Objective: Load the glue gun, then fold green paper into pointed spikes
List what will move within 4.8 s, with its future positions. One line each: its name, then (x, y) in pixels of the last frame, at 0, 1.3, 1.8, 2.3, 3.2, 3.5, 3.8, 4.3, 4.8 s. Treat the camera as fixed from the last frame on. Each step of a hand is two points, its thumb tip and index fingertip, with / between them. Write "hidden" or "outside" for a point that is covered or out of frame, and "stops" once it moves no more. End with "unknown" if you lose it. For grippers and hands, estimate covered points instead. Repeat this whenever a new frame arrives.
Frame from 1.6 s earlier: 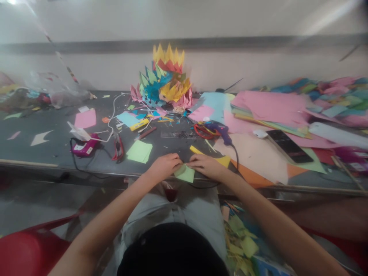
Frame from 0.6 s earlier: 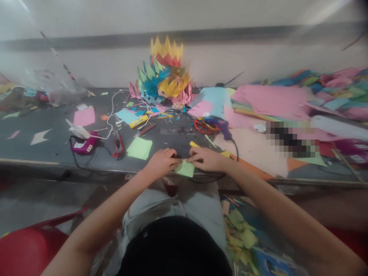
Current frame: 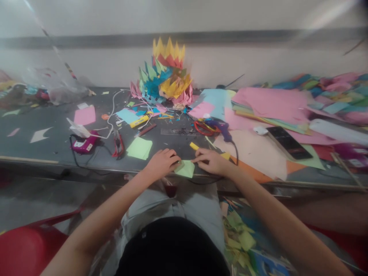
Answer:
light green paper square: (185, 169) (184, 156) (184, 156) (183, 156) (186, 156) (185, 155) (182, 157) (185, 170) (185, 168)
left hand: (180, 164)/(179, 160) (184, 167)/(182, 166) (184, 165)/(183, 166) (182, 174)/(186, 167) (181, 166)/(185, 161) (180, 161)/(185, 155) (184, 160)/(187, 152) (180, 161)/(181, 161) (176, 163)/(178, 164)
right hand: (198, 161)/(191, 163) (190, 165)/(189, 168) (189, 163)/(191, 166) (187, 164)/(192, 164) (193, 164)/(194, 163) (192, 160)/(193, 159) (183, 166)/(181, 156) (185, 159)/(183, 162) (186, 159)/(183, 160)

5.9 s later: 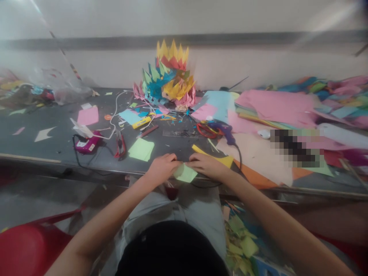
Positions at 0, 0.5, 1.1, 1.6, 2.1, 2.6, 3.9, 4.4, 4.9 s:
light green paper square: (186, 173) (186, 173) (186, 174) (186, 172) (186, 172) (186, 172) (187, 163) (187, 161) (184, 161)
left hand: (178, 166)/(181, 165) (178, 166)/(180, 165) (177, 166)/(180, 165) (177, 166)/(180, 165) (179, 165)/(179, 164) (179, 165)/(178, 164) (185, 175)/(184, 173) (182, 167)/(180, 169) (181, 183)/(183, 170)
right hand: (190, 166)/(185, 167) (190, 166)/(185, 166) (190, 167)/(183, 165) (194, 165)/(192, 168) (194, 165)/(193, 169) (194, 165)/(194, 169) (192, 170)/(190, 169) (191, 174)/(187, 173) (188, 178)/(184, 173)

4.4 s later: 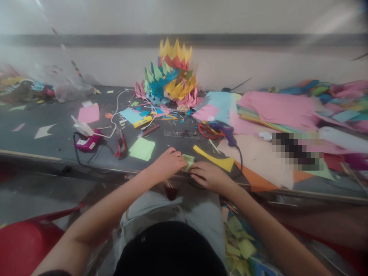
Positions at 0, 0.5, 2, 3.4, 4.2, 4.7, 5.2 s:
light green paper square: (188, 162) (185, 161) (183, 161) (180, 161) (179, 161) stops
left hand: (183, 167)/(181, 170) (181, 183)/(184, 170) (187, 197)/(188, 172) (177, 162)/(174, 161) (173, 160)/(174, 156) (178, 162)/(180, 159) (176, 161)/(175, 159)
right hand: (192, 175)/(187, 174) (189, 179)/(184, 173) (190, 172)/(185, 168) (184, 162)/(180, 155) (183, 162)/(178, 156) (183, 163)/(179, 156) (183, 161)/(177, 154)

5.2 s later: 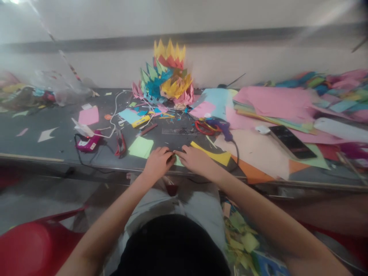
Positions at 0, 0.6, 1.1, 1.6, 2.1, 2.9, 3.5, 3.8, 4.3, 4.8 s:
left hand: (173, 158)/(173, 156) (174, 157)/(173, 153) (171, 159)/(173, 158) (170, 160)/(179, 161) (170, 158)/(173, 154) (172, 155)/(172, 157) (172, 157)/(172, 159) (174, 157)/(173, 159) (171, 158)/(173, 160) (170, 163)/(169, 159)
right hand: (180, 158)/(174, 151) (184, 156)/(182, 154) (184, 155)/(178, 158) (182, 153)/(177, 154) (182, 153)/(180, 154) (184, 164)/(187, 163) (186, 164)/(189, 165) (185, 162)/(188, 164) (183, 161)/(182, 162) (183, 161)/(181, 156)

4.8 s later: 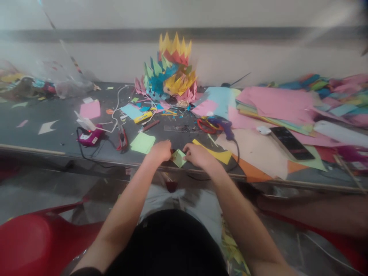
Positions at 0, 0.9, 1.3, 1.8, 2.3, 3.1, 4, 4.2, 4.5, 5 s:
left hand: (172, 159)/(171, 155) (171, 154)/(176, 154) (170, 159)/(177, 157) (170, 160)/(176, 158) (175, 176)/(180, 161) (179, 174)/(182, 163) (178, 163)/(180, 164) (177, 163)/(180, 164) (177, 162)/(181, 155) (176, 157)/(176, 158)
right hand: (185, 158)/(183, 153) (186, 155)/(179, 155) (189, 159)/(179, 157) (188, 160)/(179, 159) (191, 163)/(181, 158) (192, 156)/(189, 155) (190, 157)/(185, 157) (193, 158)/(186, 158) (186, 162)/(182, 157) (182, 157)/(182, 160)

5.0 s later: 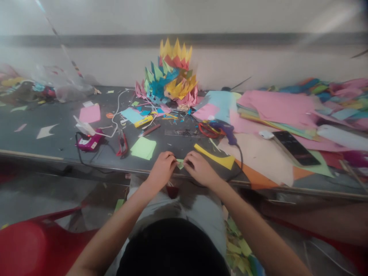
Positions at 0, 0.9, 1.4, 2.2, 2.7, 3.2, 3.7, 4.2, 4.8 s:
light green paper square: (180, 163) (179, 163) (180, 164) (175, 152) stops
light green paper square: (143, 148) (143, 148) (143, 148) (146, 148) (173, 163) (178, 162) (177, 161) (176, 160) (173, 160)
left hand: (177, 162)/(177, 164) (177, 160)/(174, 157) (177, 160)/(176, 159) (146, 155)/(147, 156) (170, 175)/(173, 175) (170, 161)/(172, 163) (170, 157)/(171, 157) (170, 155)/(170, 157) (167, 163)/(169, 158)
right hand: (184, 163)/(183, 165) (182, 161)/(184, 164) (181, 160)/(182, 160) (180, 156)/(177, 156) (180, 170)/(177, 167) (184, 161)/(184, 164) (185, 160)/(184, 162) (185, 160)/(184, 162) (179, 158)/(179, 157)

